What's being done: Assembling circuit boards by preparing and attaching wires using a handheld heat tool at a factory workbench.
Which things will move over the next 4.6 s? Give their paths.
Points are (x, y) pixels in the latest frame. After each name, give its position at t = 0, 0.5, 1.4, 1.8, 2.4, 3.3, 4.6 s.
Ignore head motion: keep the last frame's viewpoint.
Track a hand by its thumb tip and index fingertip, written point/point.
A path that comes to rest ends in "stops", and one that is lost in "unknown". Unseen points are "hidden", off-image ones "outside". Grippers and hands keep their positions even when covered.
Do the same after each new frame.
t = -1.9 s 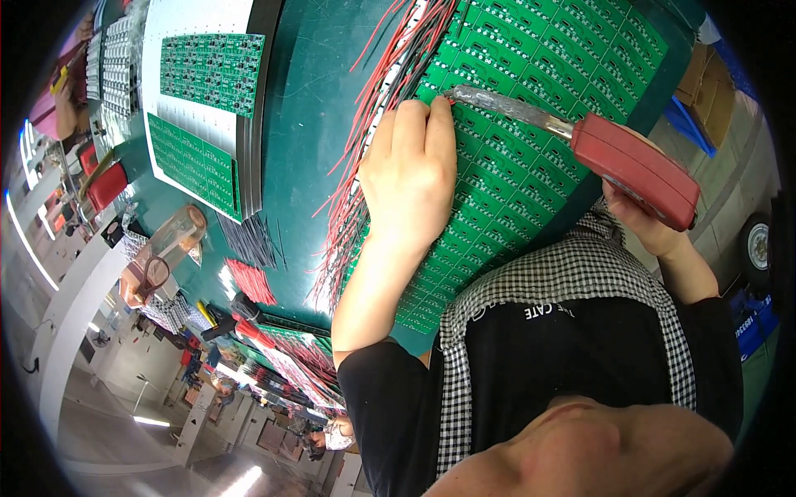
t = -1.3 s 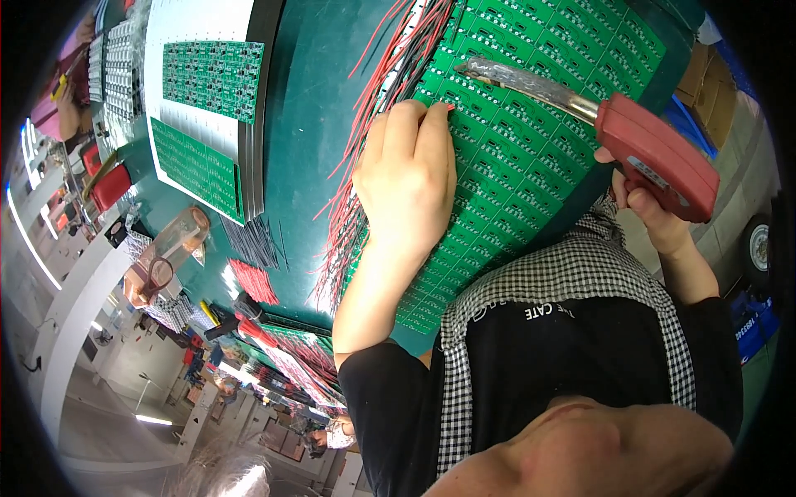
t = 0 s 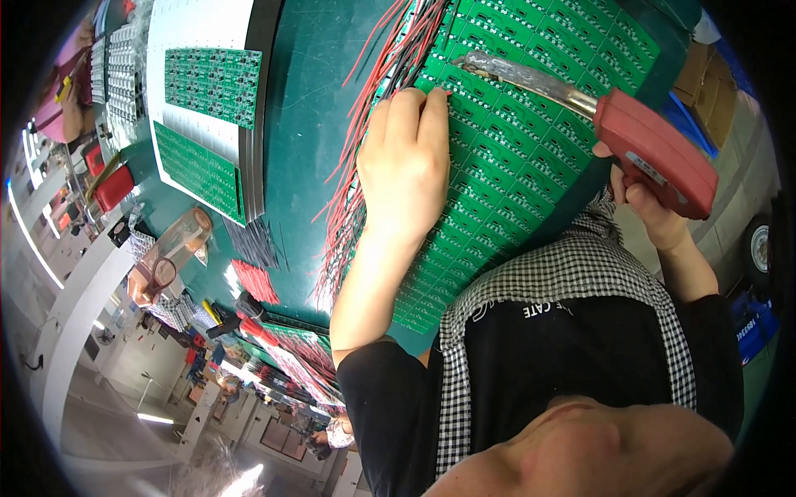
red soldering gun: (631, 135) (631, 139) (620, 150) (622, 141) (621, 144) (642, 136) (653, 133)
small bunch of red wires: (445, 93) (442, 103) (443, 107) (443, 109) (454, 89) (457, 87) (465, 67)
right hand: (623, 194)/(606, 136) (623, 191)/(606, 149) (613, 207)/(600, 145) (618, 199)/(602, 147) (616, 204)/(609, 158) (634, 192)/(618, 136) (640, 185)/(626, 131)

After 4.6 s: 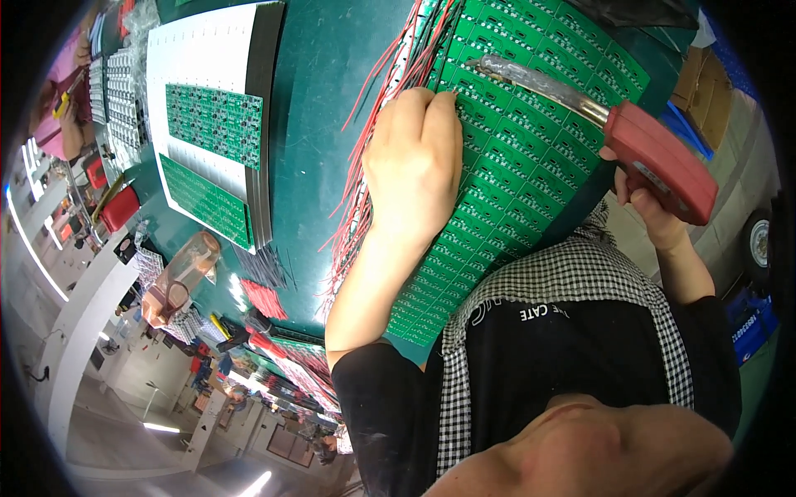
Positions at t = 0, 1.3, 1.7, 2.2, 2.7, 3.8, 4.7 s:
red soldering gun: (638, 145) (637, 141) (650, 125) (650, 124) (656, 155) (680, 137) (683, 139)
left hand: (447, 118)/(448, 93) (444, 100)/(446, 86) (406, 176)/(397, 170) (248, 284)/(240, 284) (247, 289)/(243, 287) (248, 282)/(249, 279) (250, 282)/(251, 278)
right hand: (625, 197)/(611, 145) (624, 192)/(615, 147) (638, 171)/(631, 121) (641, 168)/(632, 127) (640, 202)/(639, 152) (663, 175)/(661, 139) (665, 178)/(663, 140)

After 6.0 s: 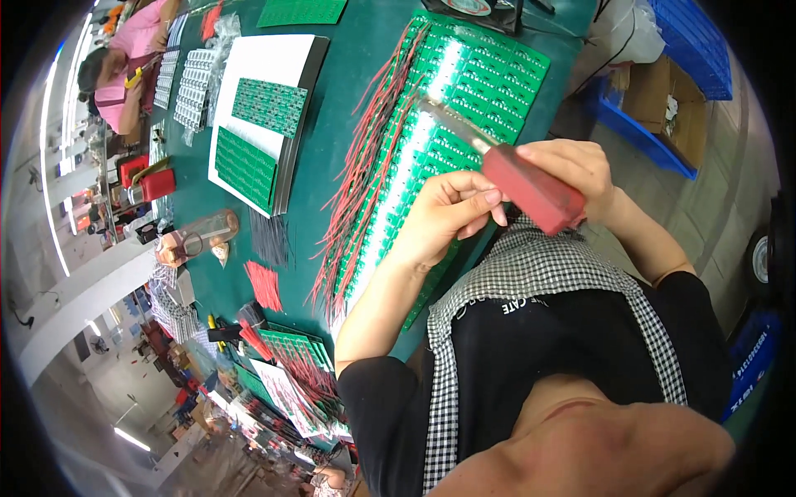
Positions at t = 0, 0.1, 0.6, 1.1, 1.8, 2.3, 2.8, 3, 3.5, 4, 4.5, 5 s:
red soldering gun: (514, 174) (554, 120) (559, 68) (561, 85) (569, 78) (570, 74) (568, 80) (570, 80) (570, 80) (585, 75) (582, 75) (580, 81)
small bunch of red wires: (495, 201) (433, 149) (447, 69) (446, 66) (446, 69) (451, 58) (452, 55) (453, 55) (455, 55) (460, 47) (463, 41) (463, 41)
left hand: (493, 192)/(503, 193) (432, 142)/(442, 135) (435, 89)/(441, 70) (438, 88)/(438, 71) (437, 89)/(437, 70) (443, 76)/(444, 60) (445, 73)/(446, 58) (445, 73)/(446, 57) (445, 74)/(448, 56) (452, 64)/(453, 47) (456, 60)/(459, 43) (456, 61)/(459, 43)
right hand: (535, 197)/(526, 148) (567, 159)/(561, 102) (568, 103)/(556, 74) (565, 121)/(554, 94) (571, 114)/(560, 79) (573, 109)/(560, 82) (572, 116)/(563, 78) (572, 114)/(565, 76) (575, 113)/(563, 73) (581, 112)/(571, 79) (583, 114)/(572, 86) (578, 113)/(576, 65)

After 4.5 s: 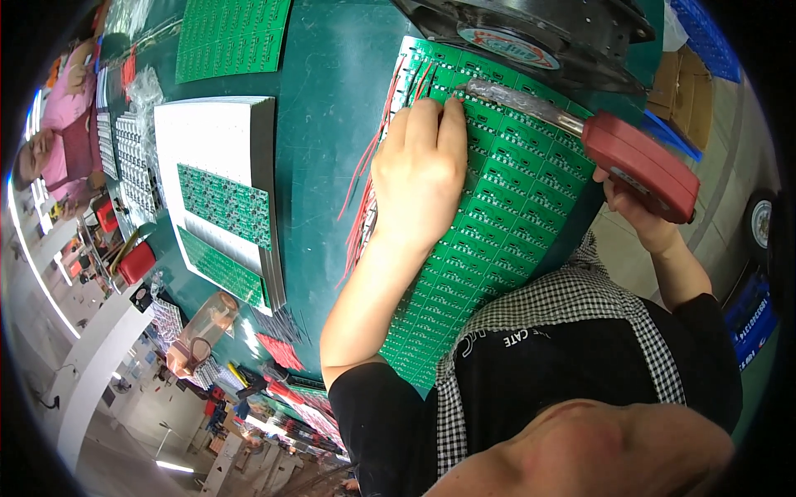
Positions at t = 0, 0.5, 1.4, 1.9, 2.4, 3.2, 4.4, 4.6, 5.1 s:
red soldering gun: (617, 148) (613, 156) (622, 149) (620, 150) (618, 148) (619, 149) (581, 278) (533, 287) (527, 311)
small bunch of red wires: (456, 98) (455, 98) (465, 77) (463, 78) (465, 77) (466, 77) hidden hidden hidden
left hand: (448, 131)/(450, 103) (448, 132)/(450, 104) (456, 112)/(459, 81) (457, 112)/(459, 83) (458, 110)/(460, 86) (463, 104)/(461, 90) (355, 324)/(351, 323) (371, 343)/(367, 342) (270, 331)/(265, 330)
right hand: (609, 205)/(603, 165) (605, 204)/(610, 127) (611, 204)/(606, 160) (610, 205)/(617, 125) (609, 202)/(616, 140) (611, 203)/(617, 134) (563, 311)/(563, 263) (532, 321)/(523, 279) (521, 336)/(514, 295)

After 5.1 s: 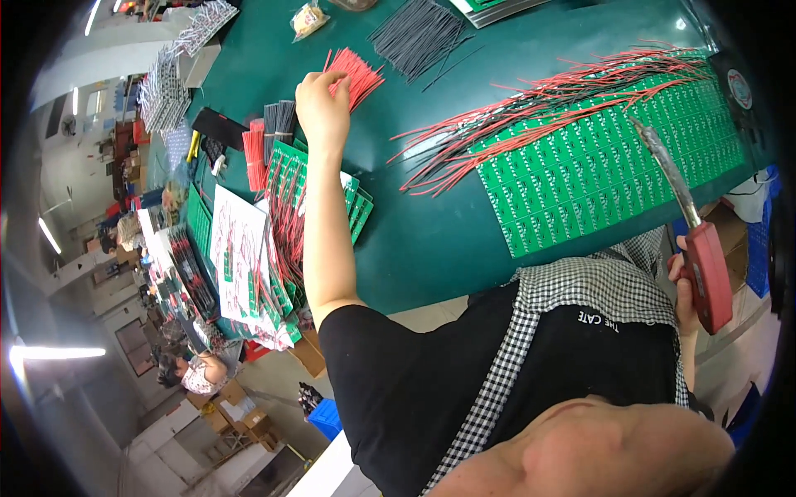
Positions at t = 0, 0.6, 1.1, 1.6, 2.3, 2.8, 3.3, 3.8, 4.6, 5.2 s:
red soldering gun: (704, 251) (704, 255) (709, 258) (709, 250) (706, 251) (721, 244) (674, 207) (669, 172) (652, 186) (683, 195)
small bunch of black wires: hidden (406, 23) (390, 15) (382, 20) (385, 16) (541, 78) (623, 229) (619, 247) (617, 250) (618, 239)
left hand: (349, 78)/(342, 73) (412, 16)/(401, 14) (394, 11)/(391, 6) (389, 11)/(387, 9) (398, 8)/(399, 4) (544, 81)/(550, 73) (637, 232)/(639, 232) (644, 236)/(645, 235) (637, 238)/(633, 235) (638, 235)/(638, 237)
right hand: (680, 280)/(688, 239) (681, 281)/(691, 244) (690, 280)/(700, 244) (689, 273)/(697, 237) (685, 275)/(699, 239) (691, 262)/(703, 230) (671, 237)/(687, 196) (651, 225)/(657, 190) (645, 235)/(651, 187) (669, 231)/(685, 183)

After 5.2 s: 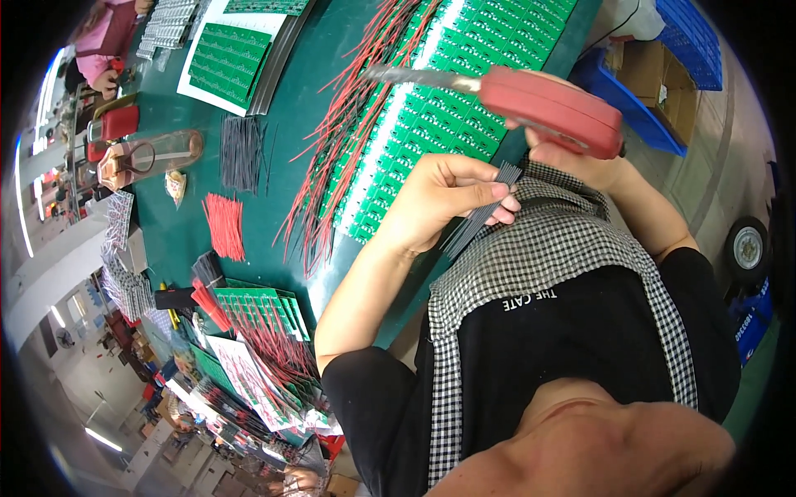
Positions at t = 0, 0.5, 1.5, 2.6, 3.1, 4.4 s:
red soldering gun: (525, 101) (565, 145) (449, 98) (488, 169) (484, 189) (472, 198)
small bunch of black wires: (484, 209) (408, 217) (363, 254) (343, 258) stops
left hand: (503, 188)/(509, 186) (407, 216)/(409, 206) (386, 244)/(378, 227) (354, 245)/(345, 232) stops
right hand: (538, 152)/(518, 87) (557, 190)/(547, 123) (472, 110)/(430, 114) (497, 226)/(475, 185) (486, 239)/(477, 163) (482, 243)/(458, 173)

